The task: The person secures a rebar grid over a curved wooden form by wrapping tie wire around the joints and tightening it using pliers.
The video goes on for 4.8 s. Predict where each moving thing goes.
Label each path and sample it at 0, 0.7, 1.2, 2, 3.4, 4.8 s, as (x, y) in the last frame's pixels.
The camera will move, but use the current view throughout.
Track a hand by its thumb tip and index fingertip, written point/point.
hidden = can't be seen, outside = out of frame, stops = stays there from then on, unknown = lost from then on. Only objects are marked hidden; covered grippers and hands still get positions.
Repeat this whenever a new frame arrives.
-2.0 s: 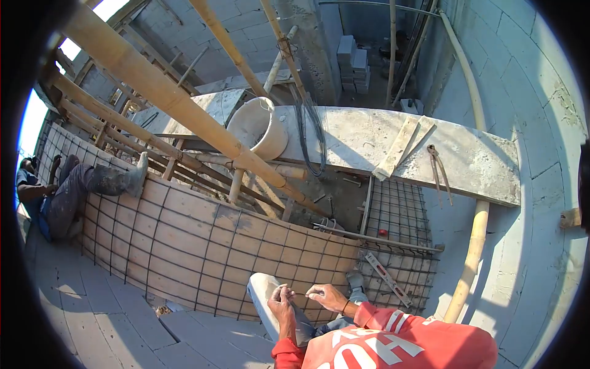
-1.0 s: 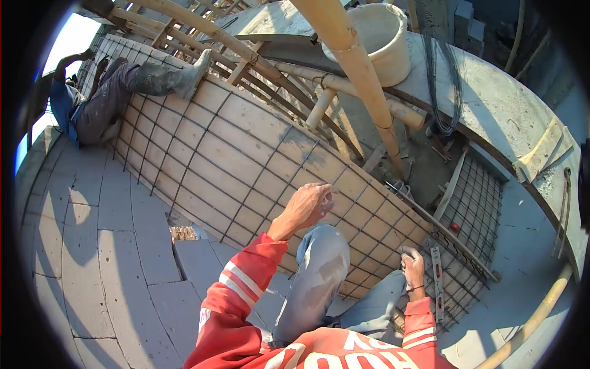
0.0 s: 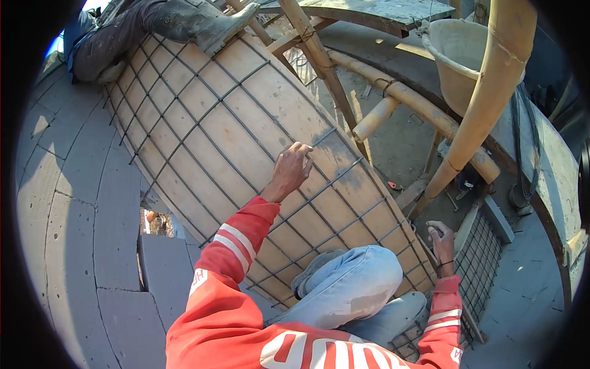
left hand: (310, 157)/(309, 147) (352, 150)/(357, 143) (353, 149)/(356, 143) (354, 150)/(358, 144) (269, 126)/(267, 103) (269, 128)/(271, 107)
right hand: (431, 228)/(428, 225) (361, 190)/(364, 190) (357, 178)/(361, 178) (359, 183)/(365, 181) (359, 172)/(356, 173) (364, 173)/(369, 169)

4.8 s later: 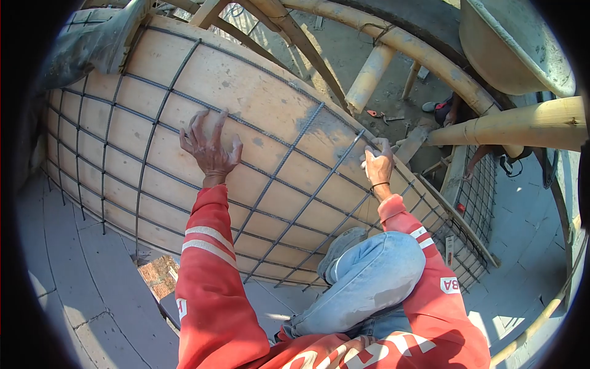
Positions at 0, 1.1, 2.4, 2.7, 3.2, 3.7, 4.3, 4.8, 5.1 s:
short piece of tie wire: (368, 148) (358, 147) (357, 138) (358, 126) (355, 126) (356, 127) (358, 127) (356, 130) (350, 129)
right hand: (367, 146)/(372, 140) (362, 144)/(359, 145) (361, 139)/(365, 137) (364, 129)/(364, 123) (358, 121)/(359, 119) (360, 119)/(360, 118) (364, 116)/(365, 115) (363, 122)/(364, 119) (354, 126)/(357, 122)

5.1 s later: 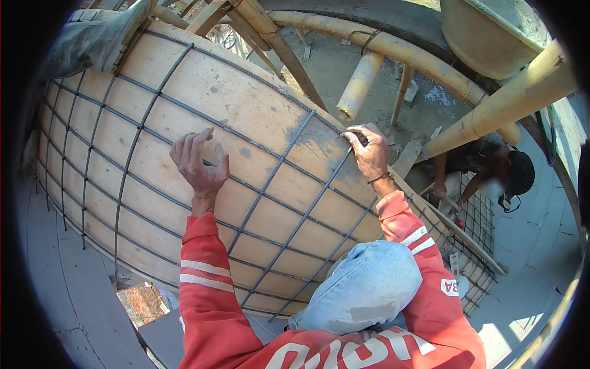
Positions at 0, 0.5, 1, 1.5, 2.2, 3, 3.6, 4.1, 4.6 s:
short piece of tie wire: (344, 137) (355, 143) (355, 151) (357, 152) (361, 155) (361, 137) (359, 157) (352, 148) (353, 146)
left hand: (215, 144)/(211, 124) (341, 142)/(343, 128) (341, 138)/(345, 126) (348, 138)/(345, 134) (357, 144)/(355, 139) (359, 143)/(352, 113) (360, 150)/(359, 137) (361, 145)/(362, 136) (365, 142)/(364, 135)
right hand: (348, 133)/(350, 128) (351, 150)/(361, 133) (353, 159)/(360, 154) (358, 157)/(360, 151) (364, 156)/(369, 156) (368, 131)/(373, 131) (361, 164)/(365, 164) (530, 223)/(530, 220) unknown

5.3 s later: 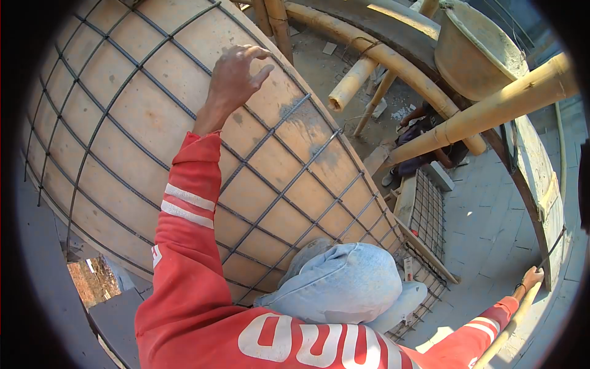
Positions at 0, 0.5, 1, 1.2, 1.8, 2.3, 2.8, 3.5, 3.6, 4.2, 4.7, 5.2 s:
long-handled metal pliers: (551, 250) (434, 188) (375, 147) (375, 147) (376, 148) (375, 150) (378, 146) (381, 145) (379, 143) (383, 139) (378, 137) (371, 164)
short piece of tie wire: (338, 132) (338, 132) (338, 132) (338, 132) (338, 132) (338, 132) (338, 132) (346, 129) (342, 128) (347, 128) (341, 127) (353, 140)
left hand: (270, 63)/(265, 51) (235, 41)/(235, 38) (236, 42)/(234, 43) (236, 39)/(234, 39) (236, 38)/(235, 41) (236, 38)/(236, 41) (278, 56)/(275, 50) (347, 107)/(347, 105) (347, 108)/(347, 108) (348, 104)/(346, 101) (351, 109)/(350, 106) (332, 114)/(338, 111)
right hand: (535, 264)/(539, 267) (449, 221)/(444, 212) (401, 167)/(399, 150) (403, 170)/(398, 150) (404, 176)/(399, 152) (409, 169)/(399, 155) (412, 170)/(403, 152) (410, 166)/(408, 144) (406, 163)/(404, 143) (412, 155)/(408, 143) (406, 145)/(406, 140) (389, 189)/(383, 184)

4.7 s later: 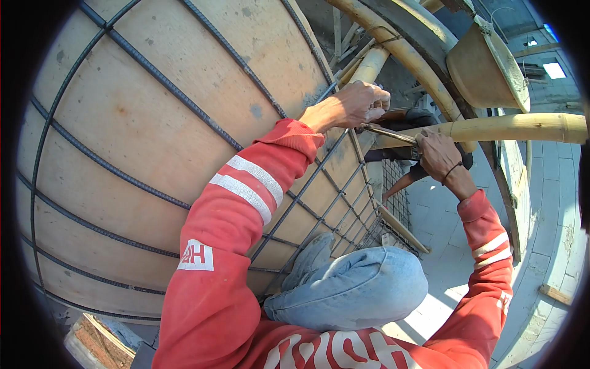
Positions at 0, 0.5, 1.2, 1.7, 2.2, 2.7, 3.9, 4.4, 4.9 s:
long-handled metal pliers: (395, 136) (384, 160) (414, 140) (446, 149) (411, 125) (400, 124) (394, 133) (390, 130) (383, 150)
short piece of tie wire: (362, 124) (365, 134) (376, 122) (386, 121) (373, 118) (367, 116) (363, 121) (359, 123) (363, 126)
left hand: (383, 109)/(381, 105) (354, 109)/(360, 105) (352, 109)/(349, 108) (350, 115)/(346, 114) (350, 114)/(346, 112) (351, 114)/(348, 112) (347, 118)/(345, 114) (348, 118)/(346, 113) (362, 78)/(366, 78)
right hand: (425, 148)/(425, 143) (401, 186)/(394, 180) (443, 160)/(438, 144) (474, 173)/(465, 155) (446, 129)/(433, 125) (430, 131)/(418, 135) (422, 150)/(404, 146) (420, 138)/(405, 137) (407, 181)/(408, 166)

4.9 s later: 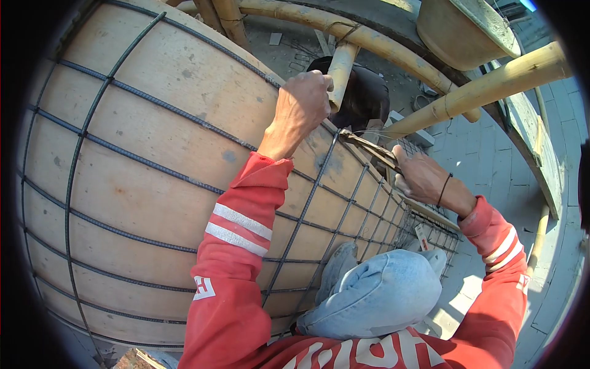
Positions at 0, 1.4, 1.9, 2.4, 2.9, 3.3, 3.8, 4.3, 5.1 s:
long-handled metal pliers: (373, 150) (376, 139) (378, 130) (371, 159) (376, 149) (375, 144) (370, 157) (374, 139) (375, 145)
left hand: (323, 87)/(329, 84) (317, 98)/(317, 92) (320, 98)/(319, 91) (316, 98)/(318, 91) (320, 98)/(318, 92) (319, 99)/(318, 92) (320, 97)/(320, 92) (319, 98)/(318, 93) (324, 97)/(322, 91)
right hand: (407, 177)/(405, 160) (411, 150)/(405, 137) (409, 125)/(406, 119) (386, 192)/(387, 176) (408, 159)/(405, 153) (406, 152)/(404, 142) (386, 185)/(391, 162) (404, 150)/(403, 126) (398, 161)/(404, 138)

